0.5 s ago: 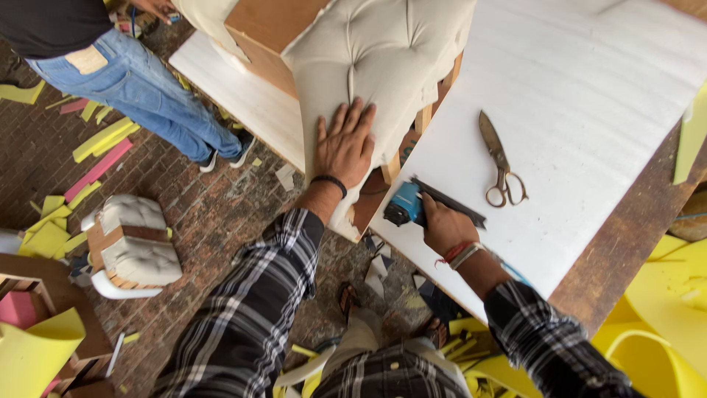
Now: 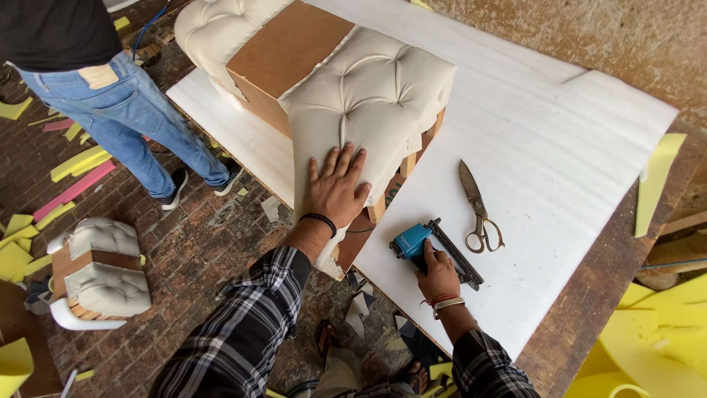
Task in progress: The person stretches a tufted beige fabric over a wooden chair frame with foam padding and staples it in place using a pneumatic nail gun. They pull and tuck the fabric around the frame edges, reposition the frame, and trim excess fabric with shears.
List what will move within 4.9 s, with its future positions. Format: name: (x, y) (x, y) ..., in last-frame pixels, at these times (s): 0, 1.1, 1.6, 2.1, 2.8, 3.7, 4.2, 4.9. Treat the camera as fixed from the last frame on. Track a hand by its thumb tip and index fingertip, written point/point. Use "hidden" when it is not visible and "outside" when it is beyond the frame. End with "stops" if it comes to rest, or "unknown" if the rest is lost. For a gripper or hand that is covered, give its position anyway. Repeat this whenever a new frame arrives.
blue pneumatic staple gun: (429, 250) (385, 251) stops
wooden chair frame with tufted beige upholstery: (320, 83) (320, 83) (320, 83) (320, 83) (319, 98) (298, 111) (300, 89) (351, 80)
left hand: (366, 185)/(360, 150) (354, 174)/(357, 142) (351, 170)/(363, 144) (292, 180)/(306, 170) (335, 137)/(348, 134) (336, 248)/(367, 234) (358, 173)/(378, 172) (472, 40)/(491, 49)
right hand: (414, 272)/(426, 233) (362, 223)/(388, 198) (319, 230)/(338, 192) (290, 237)/(298, 205) (321, 191)/(339, 152) (317, 299)/(374, 300) (335, 265)/(398, 295) (490, 108)/(560, 125)

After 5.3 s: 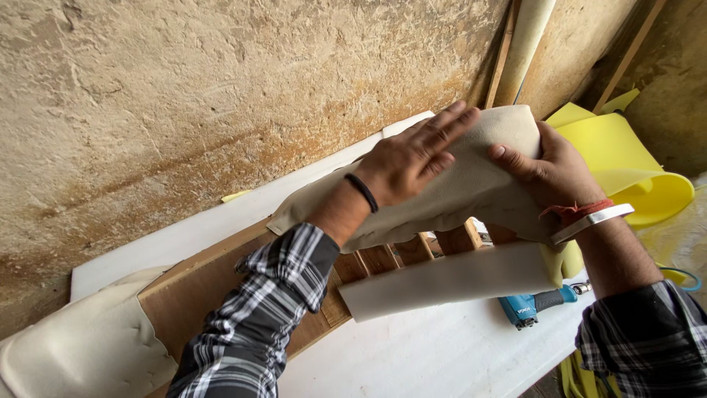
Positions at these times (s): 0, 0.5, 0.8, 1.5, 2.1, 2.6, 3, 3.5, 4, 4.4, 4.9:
blue pneumatic staple gun: (532, 302) (532, 302) (532, 302) (532, 302) (513, 296) (504, 277) (495, 175) (483, 188) (476, 209) (464, 212) (528, 256)
wooden chair frame with tufted beige upholstery: (304, 265) (290, 249) (292, 257) (367, 256) (378, 262) (372, 253) (373, 253) (370, 254) (372, 256) (367, 255) (366, 247)
left hand: (448, 157)/(463, 114) (425, 224)/(420, 174) (385, 130)/(387, 103) (431, 154)/(449, 113) (423, 159)/(442, 114) (417, 153)/(430, 106) (432, 149)/(438, 104) (430, 155)/(446, 105) (406, 181)/(450, 113) (396, 172)/(446, 111) (411, 159)/(422, 105)
right hand: (494, 150)/(508, 127) (451, 103)/(468, 97) (456, 111)/(476, 103) (481, 106)/(497, 82) (506, 323)/(494, 281) (473, 294)/(483, 298) (465, 196)/(467, 198) (461, 203)/(464, 206) (450, 228)/(454, 227) (445, 234)/(453, 234) (506, 273)/(512, 277)

